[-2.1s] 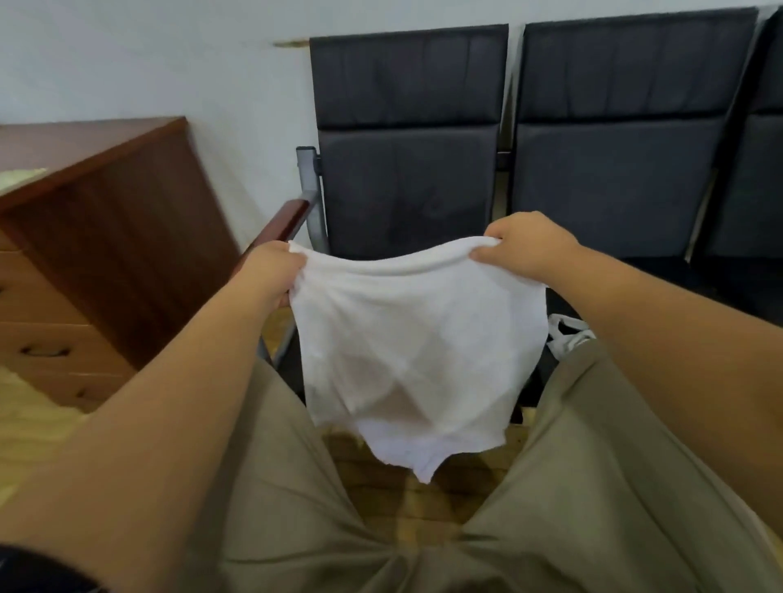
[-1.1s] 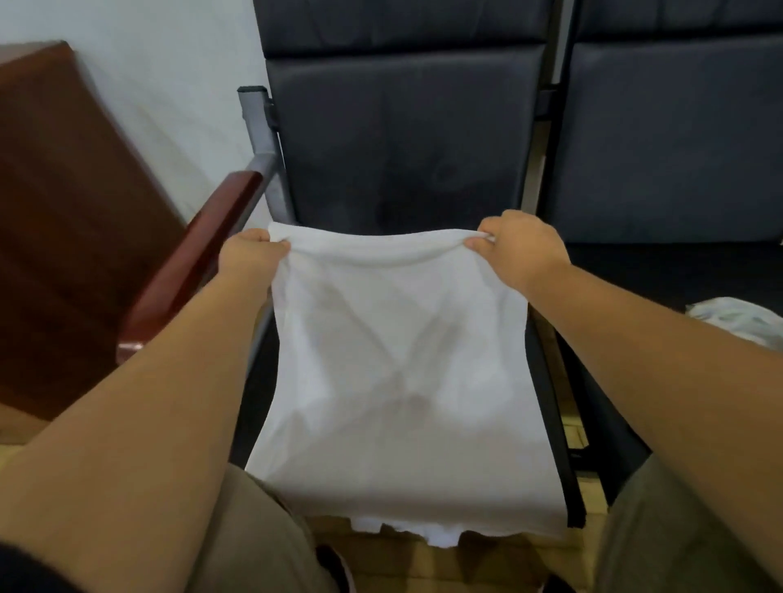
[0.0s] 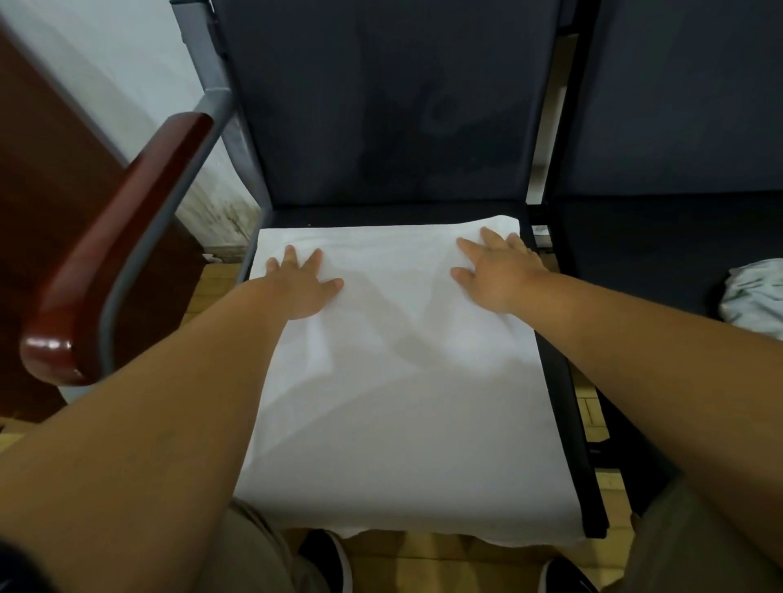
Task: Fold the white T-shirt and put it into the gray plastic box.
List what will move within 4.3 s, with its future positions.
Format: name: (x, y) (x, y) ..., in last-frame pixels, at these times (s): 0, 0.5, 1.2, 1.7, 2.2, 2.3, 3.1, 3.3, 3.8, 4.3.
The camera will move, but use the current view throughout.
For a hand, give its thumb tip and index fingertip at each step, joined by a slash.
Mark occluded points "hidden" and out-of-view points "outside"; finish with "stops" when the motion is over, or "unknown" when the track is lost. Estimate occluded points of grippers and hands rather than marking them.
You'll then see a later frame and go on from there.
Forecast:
white sleeveless T-shirt: (406, 381) (405, 371) (399, 367) (391, 359) (391, 359) (391, 359) (391, 359) (391, 359) (390, 361) (389, 380)
left hand: (337, 279)/(314, 249) (344, 265)/(319, 236) (343, 269)/(322, 238) (297, 295)/(265, 262) (241, 484)/(247, 439) (252, 513)/(255, 461) (276, 580)/outside (291, 579)/(281, 578) (315, 568)/(312, 539) outside/(296, 583)
right hand: (457, 268)/(463, 237) (444, 256)/(457, 224) (427, 258)/(448, 225) (456, 282)/(483, 258) (473, 457)/(485, 447) (486, 481)/(503, 478) (465, 552)/(477, 563) outside/(467, 574) (447, 567)/(455, 542) outside/(463, 588)

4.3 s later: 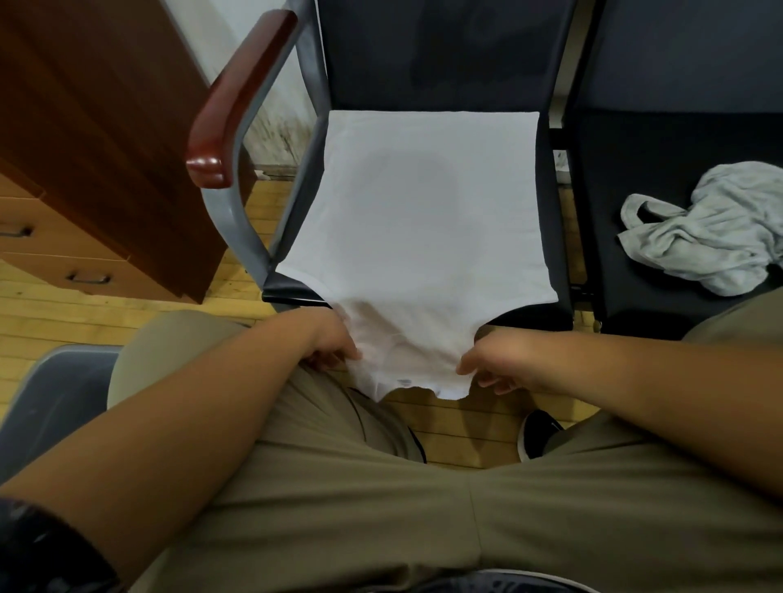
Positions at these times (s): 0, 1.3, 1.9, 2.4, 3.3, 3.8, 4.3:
white sleeveless T-shirt: (423, 232) (434, 184) (435, 187) (437, 176) (425, 178) (425, 172) (427, 169)
left hand: (361, 358)/(349, 355) (409, 190)/(387, 178) (402, 129)/(391, 137) (377, 71)/(386, 96) (327, 200)/(317, 187) (325, 186)/(325, 166) (384, 194)/(392, 188)
right hand: (458, 371)/(466, 365) (459, 191)/(474, 189) (481, 127)/(478, 133) (489, 88)/(480, 104) (508, 193)/(518, 196) (530, 184)/(531, 183) (459, 194)/(473, 191)

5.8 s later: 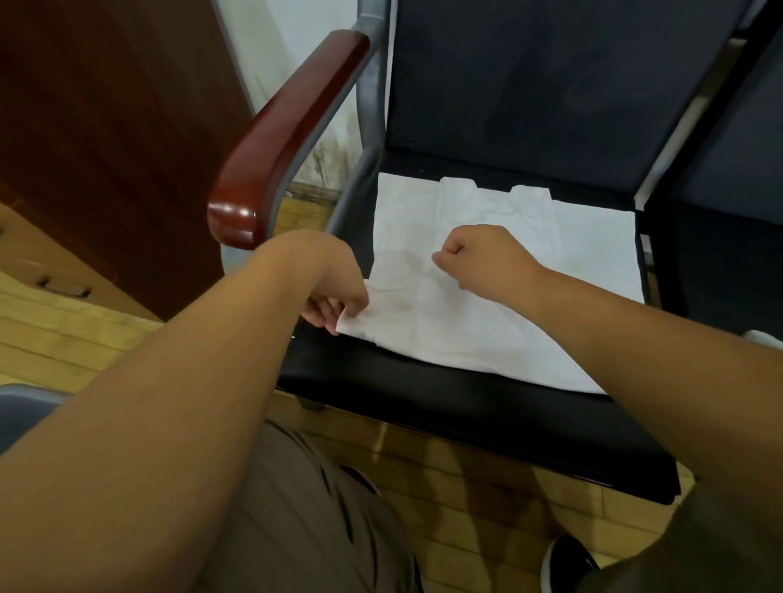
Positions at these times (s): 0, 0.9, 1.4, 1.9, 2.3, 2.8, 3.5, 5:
white sleeveless T-shirt: (502, 300) (461, 301) (513, 300) (543, 299) (543, 290) (543, 290) (531, 273) (491, 280)
left hand: (349, 311)/(345, 315) (366, 315)/(355, 308) (417, 311)/(418, 299) (503, 322)/(491, 320) (510, 342)/(495, 338) (554, 356)/(537, 348) (628, 389)/(642, 386) (469, 375)/(474, 356)
right hand: (441, 254)/(451, 269) (378, 193)/(362, 176) (448, 149)/(450, 164) (506, 194)/(492, 196) (587, 210)/(578, 221) (630, 235)/(618, 237) (644, 224)/(645, 231) (520, 270)/(513, 277)

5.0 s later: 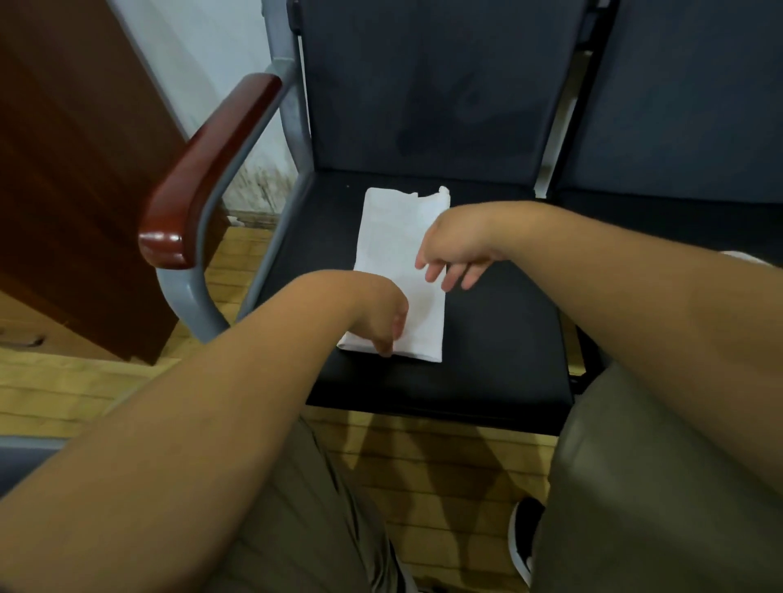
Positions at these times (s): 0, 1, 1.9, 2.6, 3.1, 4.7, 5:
white sleeveless T-shirt: (401, 269) (409, 247) (409, 286) (401, 294) (403, 292) (156, 521) (186, 523)
left hand: (389, 351)/(394, 336) (402, 306)/(395, 275) (386, 255)/(394, 246) (377, 258)/(370, 245) (378, 255)/(382, 241) outside (88, 592)/(94, 576)
right hand: (421, 257)/(420, 265) (425, 272)/(421, 279) (438, 254)/(430, 239) (425, 253)/(420, 242) (432, 254)/(436, 247) (100, 508)/(100, 498) (123, 495)/(121, 495)

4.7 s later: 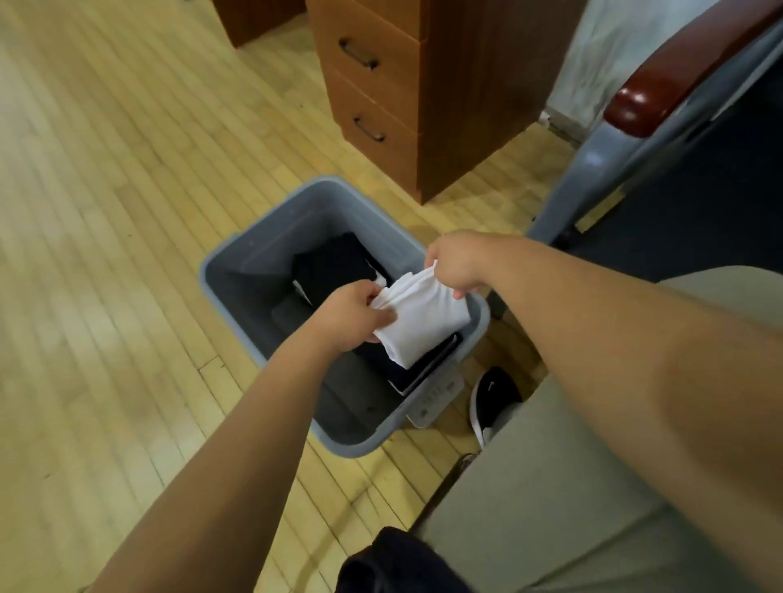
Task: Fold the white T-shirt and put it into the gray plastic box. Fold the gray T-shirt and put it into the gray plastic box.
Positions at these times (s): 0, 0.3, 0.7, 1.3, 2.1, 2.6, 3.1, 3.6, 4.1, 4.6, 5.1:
white sleeveless T-shirt: (421, 314) (419, 331) (417, 329) (422, 333) (422, 333) hidden hidden hidden hidden hidden hidden
left hand: (389, 316)/(386, 307) (378, 324)/(380, 318) (373, 324)/(363, 304) (407, 341)/(390, 313) (768, 225)/(748, 222) outside outside outside outside outside outside
right hand: (442, 281)/(433, 274) (439, 282)/(426, 282) (440, 291)/(424, 297) (463, 302)/(459, 303) outside outside outside outside outside outside outside

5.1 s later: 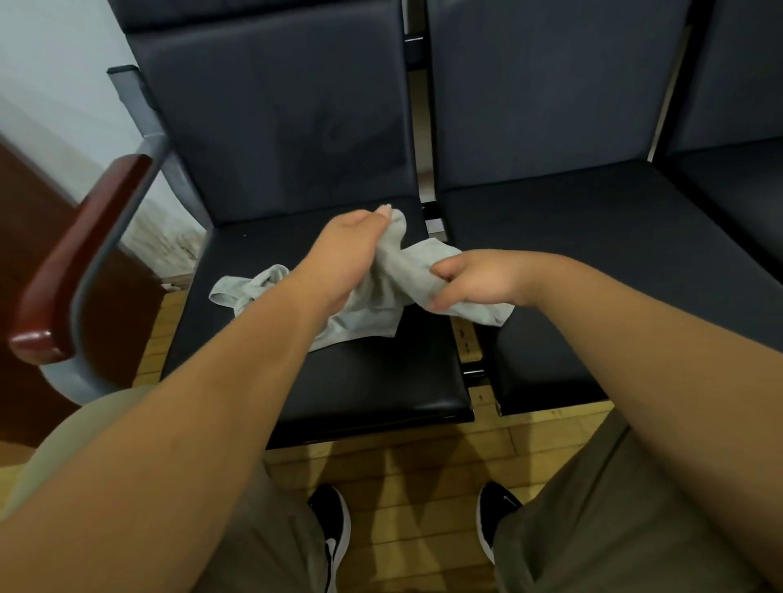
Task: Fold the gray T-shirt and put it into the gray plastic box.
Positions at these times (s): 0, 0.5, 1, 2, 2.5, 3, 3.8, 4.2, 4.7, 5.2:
gray sleeveless T-shirt: (373, 291) (309, 270) (277, 274) (172, 517) (274, 346) (301, 335) (331, 348) (339, 357) (342, 344) (340, 348)
left hand: (391, 204)/(400, 232) (229, 136)/(250, 153) (125, 181)/(142, 178) outside (25, 171)/(45, 190) (136, 187)/(144, 198) (193, 258)/(190, 260) (280, 290)/(264, 269) (289, 269)/(270, 249) (276, 298)/(248, 281)
right hand: (426, 306)/(431, 300) (411, 294)/(429, 291) (407, 218)/(394, 227) outside (420, 146)/(422, 162) (397, 156)/(392, 173) (417, 221)/(414, 222) (371, 258)/(373, 242) (356, 260)/(364, 236) (340, 274)/(353, 244)

